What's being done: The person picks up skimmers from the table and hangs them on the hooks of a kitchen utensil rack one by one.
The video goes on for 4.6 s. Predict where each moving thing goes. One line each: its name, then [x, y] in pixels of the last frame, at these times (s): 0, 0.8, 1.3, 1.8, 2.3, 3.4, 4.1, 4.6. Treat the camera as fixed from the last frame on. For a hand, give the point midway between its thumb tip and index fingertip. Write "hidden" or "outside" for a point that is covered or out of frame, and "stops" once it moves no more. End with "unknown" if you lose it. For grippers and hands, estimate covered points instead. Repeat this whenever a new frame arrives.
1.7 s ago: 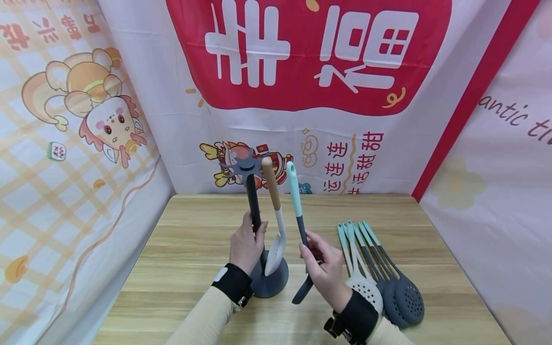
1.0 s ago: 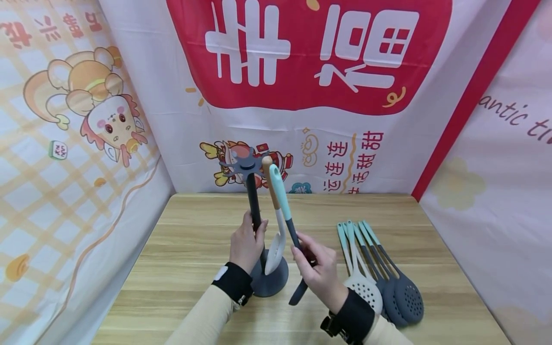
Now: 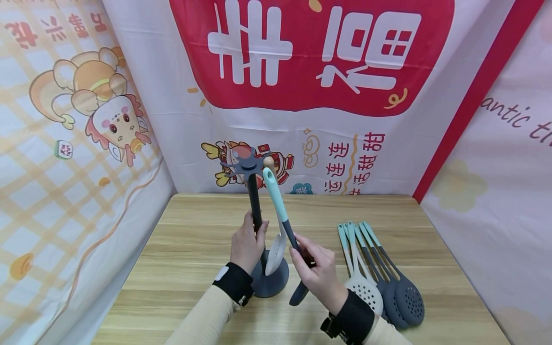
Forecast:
gray skimmer with mint handle: [291, 234] [290, 235] [289, 235] [288, 235] [287, 235] [279, 233] stops
right hand: [288, 242] [287, 242] [287, 242] [285, 241] [284, 242] [275, 240] [286, 242] [300, 240]

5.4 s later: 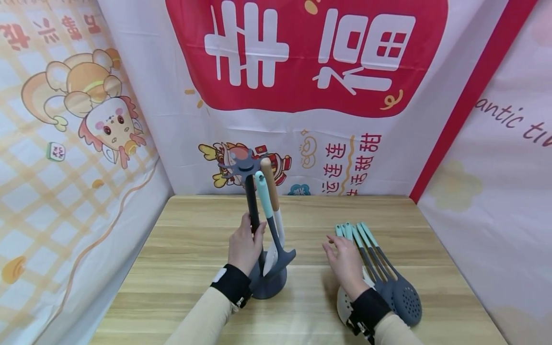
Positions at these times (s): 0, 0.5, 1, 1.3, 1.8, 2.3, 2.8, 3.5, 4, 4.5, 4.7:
white skimmer with mint handle: [354, 266] [354, 266] [354, 266] [354, 266] [354, 266] [355, 268] [355, 266] [354, 266] [355, 266] [357, 263] [358, 254]
right hand: [321, 240] [334, 242] [344, 250] [345, 251] [346, 256] [345, 261] [347, 264] [346, 261] [350, 257] [352, 252] [353, 245]

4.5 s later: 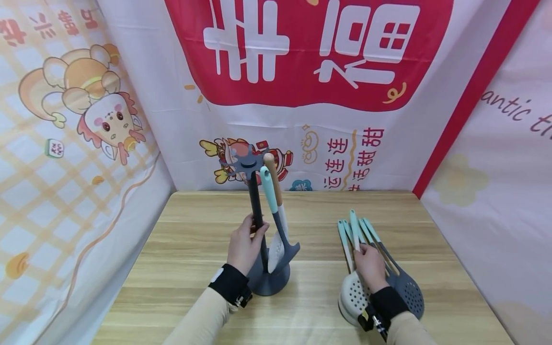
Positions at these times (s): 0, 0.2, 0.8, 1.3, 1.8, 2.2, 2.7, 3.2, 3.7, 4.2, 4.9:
white skimmer with mint handle: [358, 258] [358, 249] [353, 229] [345, 223] [323, 230] [316, 233] [313, 235] [311, 235] [309, 235] [305, 235] [295, 235]
dark gray utensil rack: [259, 222] [261, 223] [267, 225] stops
left hand: [262, 220] [264, 220] [268, 222] [273, 223] stops
right hand: [354, 247] [355, 240] [349, 221] [337, 222] [319, 236] [314, 239] [311, 240] [309, 241] [307, 240] [302, 241] [290, 242]

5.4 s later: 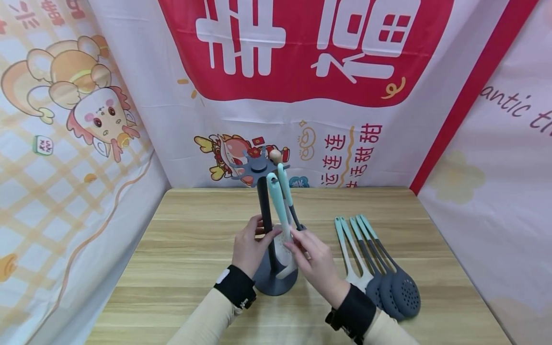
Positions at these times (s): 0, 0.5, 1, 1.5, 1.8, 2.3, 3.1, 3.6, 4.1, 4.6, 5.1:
right hand: [283, 236] [284, 234] [306, 228] [333, 222] [348, 225] [370, 235] [385, 250] stops

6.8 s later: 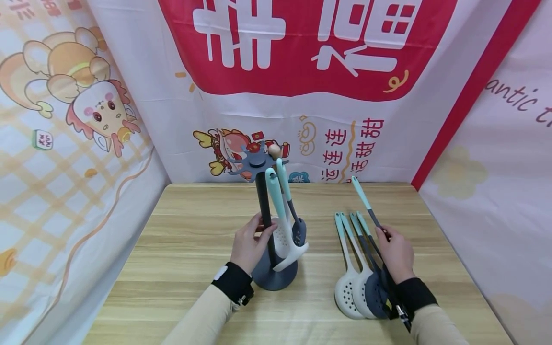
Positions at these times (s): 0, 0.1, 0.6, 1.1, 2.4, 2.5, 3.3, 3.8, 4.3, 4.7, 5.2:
gray skimmer with mint handle: [385, 235] [384, 234] [377, 225] [367, 218] [340, 223] [336, 225] [317, 239] [303, 250] [292, 249] [287, 246] [284, 245]
right hand: [374, 227] [373, 226] [366, 218] [357, 214] [333, 226] [331, 228] [310, 241] [295, 251] [286, 253] [282, 254] [281, 254]

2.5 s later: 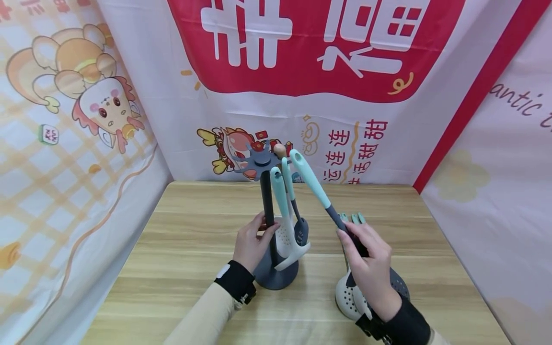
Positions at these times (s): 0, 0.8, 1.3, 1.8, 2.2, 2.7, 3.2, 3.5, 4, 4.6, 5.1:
gray skimmer with mint handle: [341, 225] [322, 240] [307, 250] [296, 249] [291, 246] [288, 245] [285, 245] [284, 245] [282, 244] [280, 245] [277, 245]
right hand: [335, 228] [315, 241] [299, 251] [290, 252] [287, 253] [285, 254] [282, 256] [280, 256] [279, 257] [276, 258] [273, 258]

